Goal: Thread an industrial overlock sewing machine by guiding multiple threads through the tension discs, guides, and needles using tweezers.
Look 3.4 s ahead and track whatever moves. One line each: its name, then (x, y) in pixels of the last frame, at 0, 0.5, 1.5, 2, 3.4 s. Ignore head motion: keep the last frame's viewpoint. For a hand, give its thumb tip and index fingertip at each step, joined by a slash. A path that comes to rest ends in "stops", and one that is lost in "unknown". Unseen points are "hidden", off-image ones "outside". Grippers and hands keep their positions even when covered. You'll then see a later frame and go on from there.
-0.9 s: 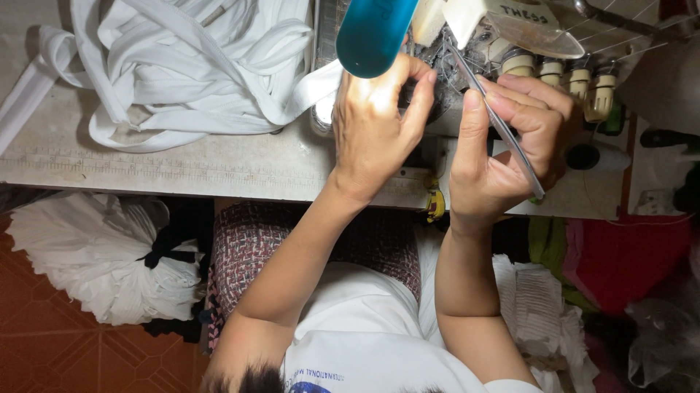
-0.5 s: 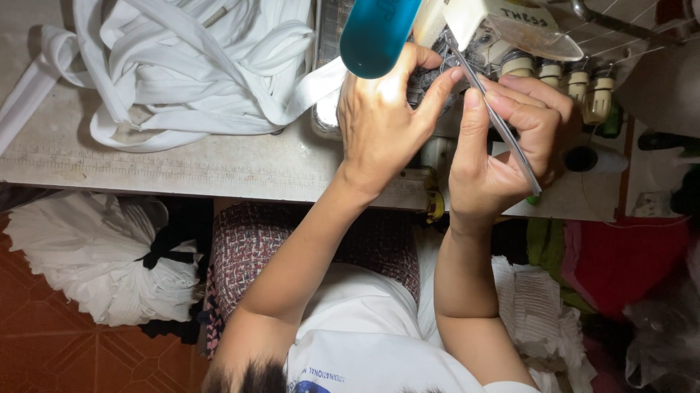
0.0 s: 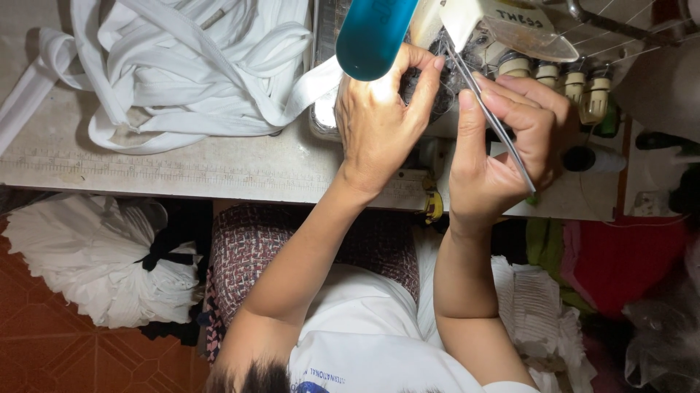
metal tweezers: (491, 118) (482, 105) (495, 115) (483, 101) (635, 100)
left hand: (435, 61)/(424, 73) (437, 60)/(427, 72) (440, 63)/(427, 73) (438, 63)/(426, 74) (419, 83)/(420, 75)
right hand: (474, 84)/(485, 95) (462, 67)/(471, 85) (477, 74)/(485, 86) (465, 57)/(473, 75) (613, 92)/(604, 129)

